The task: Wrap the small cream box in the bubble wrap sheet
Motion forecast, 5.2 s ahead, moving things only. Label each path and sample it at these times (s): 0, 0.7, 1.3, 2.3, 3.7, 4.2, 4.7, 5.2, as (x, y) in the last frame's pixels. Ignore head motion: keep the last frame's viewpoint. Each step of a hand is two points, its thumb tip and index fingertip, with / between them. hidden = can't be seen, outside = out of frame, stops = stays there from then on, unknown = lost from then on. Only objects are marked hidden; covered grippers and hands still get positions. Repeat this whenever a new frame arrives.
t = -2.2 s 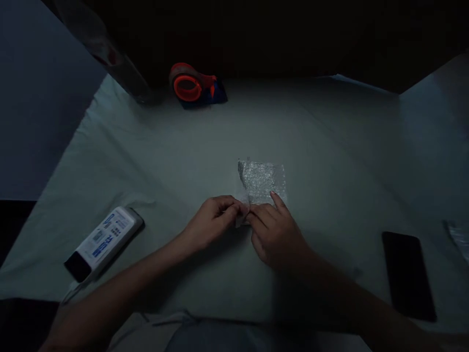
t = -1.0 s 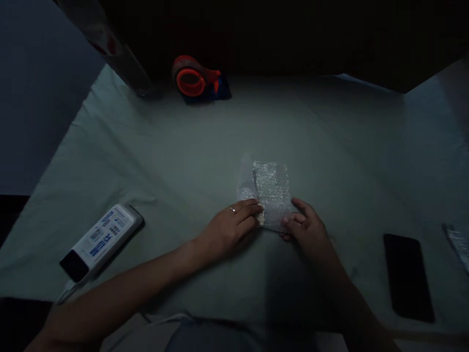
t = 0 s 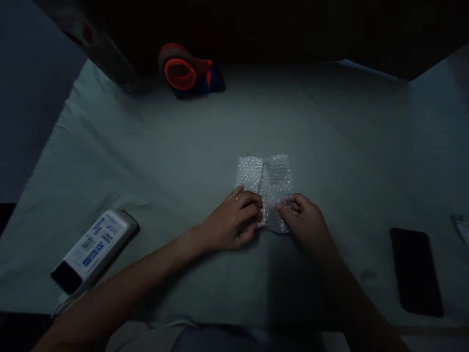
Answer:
clear bubble wrap sheet: (267, 189) (252, 187) (251, 185) (253, 191) (252, 192) (250, 182) (248, 181) (248, 179)
small cream box: hidden hidden hidden (253, 218) (251, 218) (252, 204) (252, 196) (250, 193)
left hand: (254, 224)/(260, 223) (256, 227)/(264, 215) (251, 225)/(261, 223) (252, 193)/(249, 199) (249, 202)/(253, 184) (244, 188)/(250, 182) (239, 181)/(247, 179) (244, 167)/(237, 164)
right hand: (277, 205)/(282, 204) (261, 211)/(265, 205) (257, 210)/(255, 203) (261, 236)/(250, 225) (264, 226)/(255, 223) (260, 200)/(248, 195) (250, 206)/(247, 186) (249, 202)/(246, 188)

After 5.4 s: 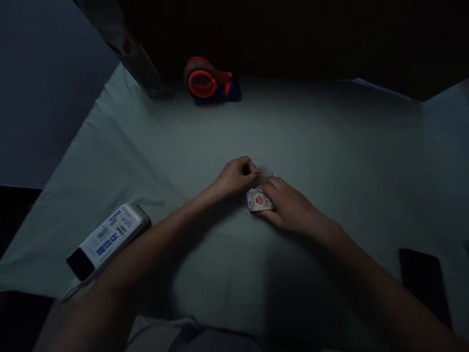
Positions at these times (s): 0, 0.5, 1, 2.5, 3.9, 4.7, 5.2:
clear bubble wrap sheet: (259, 188) (258, 191) (261, 207) (254, 230) (264, 215) (261, 212) (260, 205)
small cream box: (261, 200) (259, 197) (261, 207) (256, 232) (255, 230) (261, 228) (261, 228)
left hand: (257, 175)/(253, 174) (256, 177)/(261, 181) (266, 222)/(266, 192) (261, 250)/(270, 192) (241, 235)/(249, 199) (241, 211)/(245, 195) (227, 186)/(224, 173)
right hand: (259, 208)/(256, 196) (258, 207)/(258, 188) (272, 208)/(270, 177) (271, 230)/(260, 227) (294, 190)/(290, 183) (282, 208)/(281, 196) (291, 193)/(293, 191)

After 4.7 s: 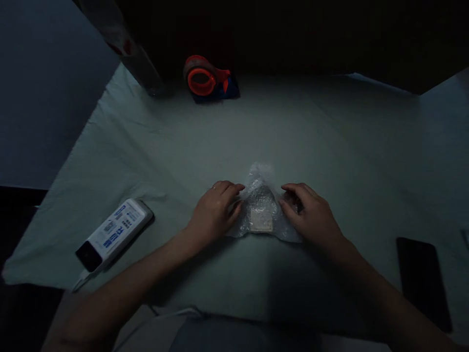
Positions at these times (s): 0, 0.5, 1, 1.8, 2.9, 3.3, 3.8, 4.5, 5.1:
clear bubble wrap sheet: (261, 204) (260, 199) (262, 207) (259, 215) (258, 212) (260, 208) (258, 206) (261, 198) (262, 193)
small cream box: (261, 220) (261, 220) (261, 220) (261, 220) (321, 216) (263, 215) stops
left hand: (241, 203)/(245, 189) (228, 180)/(225, 168) (252, 247)/(244, 231) (264, 272)/(260, 273) (273, 282)/(287, 268) (273, 275)/(285, 264) (272, 274)/(286, 263) (250, 225)/(250, 226) (252, 203)/(249, 205)
right hand: (281, 200)/(281, 189) (290, 187)/(292, 184) (281, 238)/(280, 204) (279, 228)/(275, 208) (321, 224)/(326, 206) (267, 224)/(264, 204) (265, 227)/(264, 202) (286, 244)/(285, 239) (281, 209)/(281, 214)

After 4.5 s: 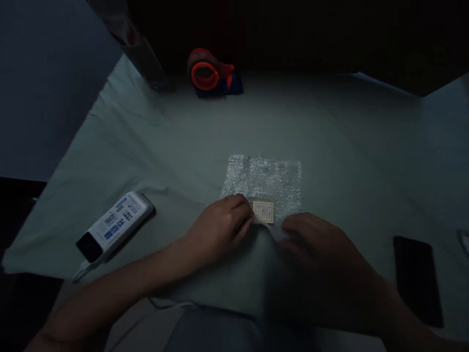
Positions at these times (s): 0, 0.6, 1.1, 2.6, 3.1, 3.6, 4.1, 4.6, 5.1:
clear bubble wrap sheet: (262, 194) (263, 189) (263, 189) (266, 190) (277, 189) (278, 194) (277, 193) (262, 185) (261, 189)
left hand: (251, 219)/(251, 221) (254, 198)/(250, 201) (256, 201)/(253, 208) (241, 208)/(239, 210) (260, 212)/(262, 220) (262, 223)/(266, 217) (263, 223)/(269, 213) (264, 222)/(268, 213) (254, 219)/(267, 211)
right hand: (287, 239)/(285, 234) (281, 205)/(281, 210) (277, 216)/(272, 213) (262, 223)/(250, 208) (275, 232)/(260, 220) (316, 228)/(319, 214) (290, 213)/(300, 197) (272, 217)/(277, 200) (275, 236)/(265, 214)

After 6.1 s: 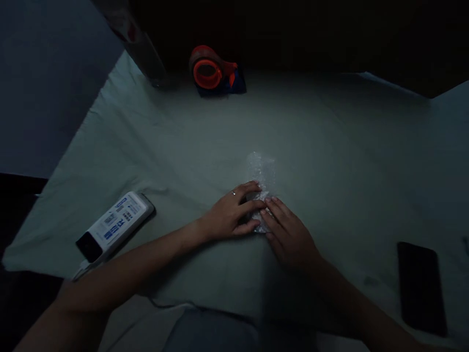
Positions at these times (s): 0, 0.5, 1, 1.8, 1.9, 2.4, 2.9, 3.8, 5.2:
clear bubble wrap sheet: (262, 190) (263, 188) (263, 192) (260, 183) (260, 181) (259, 181) (259, 187) (265, 214) (263, 210)
small cream box: hidden hidden hidden (259, 205) (258, 200) (260, 200) (262, 200) (266, 216) (266, 210)
left hand: (258, 223)/(267, 205) (259, 223)/(268, 202) (259, 224)/(267, 191) (256, 189)/(262, 187) (254, 183)/(259, 182) (255, 168)/(247, 160) (262, 171)/(254, 174) (268, 229)/(266, 200) (264, 235)/(259, 189)
right hand: (269, 232)/(259, 212) (262, 227)/(255, 209) (265, 230)/(261, 209) (262, 200)/(253, 192) (260, 193)/(254, 192) (254, 209)/(255, 188) (263, 207)/(257, 183) (275, 194)/(273, 187) (269, 226)/(279, 182)

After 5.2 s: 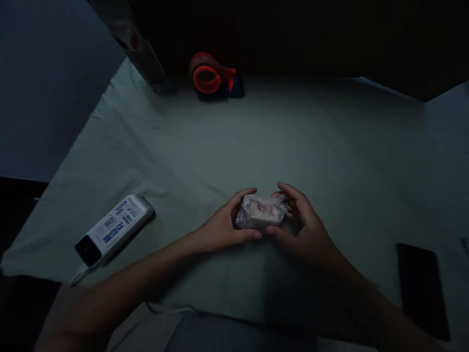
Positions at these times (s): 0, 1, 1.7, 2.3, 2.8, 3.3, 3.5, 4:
clear bubble wrap sheet: (262, 212) (267, 210) (264, 204) (260, 192) (264, 197) (261, 195) (257, 205) (266, 214)
left hand: (262, 237)/(258, 191) (256, 229)/(262, 189) (254, 229)/(256, 187) (252, 223)/(258, 207) (230, 214)/(235, 198) (232, 206)/(238, 211) (236, 228)/(239, 248) (251, 252)/(255, 249)
right hand: (267, 228)/(277, 185) (277, 185)/(277, 188) (273, 167)/(273, 169) (266, 197)/(267, 182) (298, 201)/(296, 181) (295, 209)/(288, 207) (306, 230)/(289, 231) (307, 236)/(298, 241)

